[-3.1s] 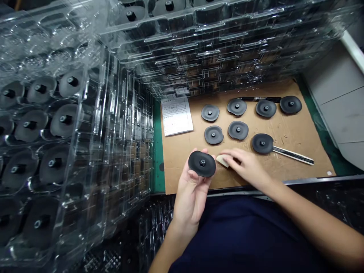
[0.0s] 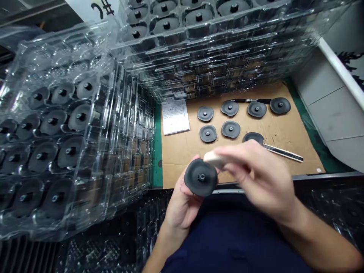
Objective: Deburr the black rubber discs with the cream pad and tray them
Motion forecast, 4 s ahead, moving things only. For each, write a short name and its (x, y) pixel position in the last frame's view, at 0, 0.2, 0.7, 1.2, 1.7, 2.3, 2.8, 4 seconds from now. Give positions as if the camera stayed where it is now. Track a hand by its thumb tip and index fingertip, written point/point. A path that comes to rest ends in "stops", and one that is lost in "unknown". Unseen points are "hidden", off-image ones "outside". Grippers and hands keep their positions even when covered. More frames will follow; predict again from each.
black rubber disc: (201, 177) (199, 178) (207, 180) (224, 182) (232, 201) (251, 197) (259, 181) (236, 166)
cream wedge-shaped pad: (214, 159) (214, 180) (218, 161) (221, 160) stops
left hand: (186, 185)/(197, 161) (195, 185)/(195, 160) (189, 188)/(203, 162) (233, 197)/(208, 165) (248, 222)/(212, 159) (261, 220)/(235, 163) (258, 190)/(283, 179) (243, 181)/(215, 143)
right hand: (225, 166)/(210, 155) (223, 180)/(203, 178) (224, 162)/(218, 159) (240, 169)/(234, 165) (247, 210)/(233, 193) (270, 200)/(266, 196) (277, 190)/(273, 180) (263, 175)/(255, 161)

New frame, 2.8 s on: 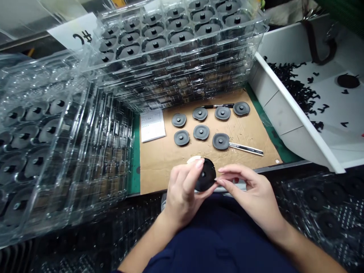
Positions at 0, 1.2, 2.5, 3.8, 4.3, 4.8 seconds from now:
black rubber disc: (205, 174) (193, 164) outside hidden hidden hidden
left hand: (212, 184)/(201, 166) (201, 177)/(173, 145) (227, 177)/(229, 178) (165, 167)/(171, 164) (169, 167)/(174, 164) (171, 166)/(174, 163)
right hand: (222, 181)/(219, 173) (216, 170)/(208, 158) outside unknown

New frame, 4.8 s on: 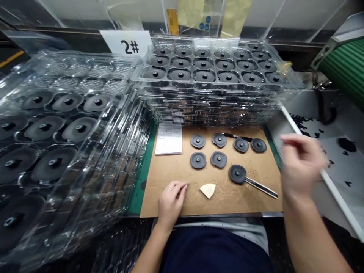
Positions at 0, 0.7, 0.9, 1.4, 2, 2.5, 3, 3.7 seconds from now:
black rubber disc: (259, 145) (241, 185) (220, 216) (174, 202) (185, 203) (209, 212) (202, 207) (192, 200)
cream wedge-shaped pad: (208, 190) (208, 190) (208, 190) (206, 193) (184, 221) (200, 202) (215, 185) (194, 214)
left hand: (185, 189)/(188, 185) (201, 190)/(207, 183) (213, 207)/(228, 203) (164, 208)/(170, 187) (185, 208)/(185, 186) (205, 218)/(202, 188) unknown

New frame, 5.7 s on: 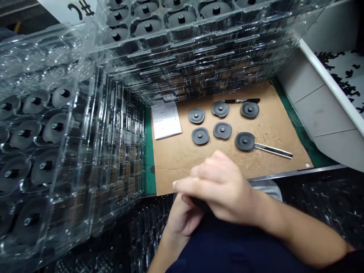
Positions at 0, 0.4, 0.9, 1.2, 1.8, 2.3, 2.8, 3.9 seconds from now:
black rubber disc: hidden (185, 187) (174, 196) (188, 193) (190, 204) (192, 196) (204, 179) (223, 191)
cream wedge-shaped pad: (176, 185) (210, 170) (157, 187) (191, 183) (206, 167) stops
right hand: (201, 181)/(185, 180) (214, 167)/(208, 164) (179, 202)/(163, 195) (206, 196)/(190, 191) (214, 165)/(205, 161) (223, 176)/(213, 177) (230, 171)/(222, 164) (240, 199)/(237, 190)

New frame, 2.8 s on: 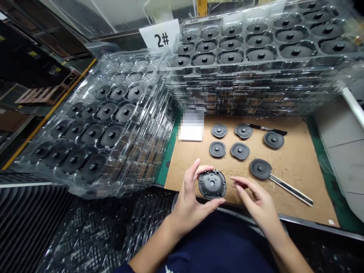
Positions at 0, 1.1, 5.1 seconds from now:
black rubber disc: (212, 184) (226, 200) (193, 241)
left hand: (221, 202)/(196, 161) (232, 229)/(217, 164) (161, 260)/(179, 194)
right hand: (237, 188)/(231, 180) (240, 214)/(240, 206) (205, 248)/(167, 219)

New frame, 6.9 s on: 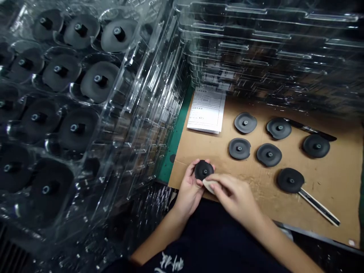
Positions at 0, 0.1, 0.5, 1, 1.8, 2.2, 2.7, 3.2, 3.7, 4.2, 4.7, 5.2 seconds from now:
black rubber disc: (204, 171) (205, 173) (222, 195) (245, 240) (260, 259) (256, 252) (251, 244) (240, 222) (242, 222) (247, 218) (268, 262) (254, 237)
cream wedge-shaped pad: (209, 185) (215, 173) (222, 176) (234, 242) (221, 244) (212, 246) (243, 183) (251, 194) (259, 208) (255, 220) (251, 235) (232, 237)
left hand: (203, 180)/(198, 162) (203, 181)/(198, 163) (221, 207)/(216, 175) outside/(240, 202) outside/(251, 209) unknown
right hand: (215, 182)/(207, 178) (215, 180)/(209, 177) (243, 198)/(233, 184) outside/(240, 272) outside/(287, 265) outside (244, 196)/(243, 183) (267, 207)/(254, 193) (282, 239)/(272, 213) outside/(258, 264) outside outside

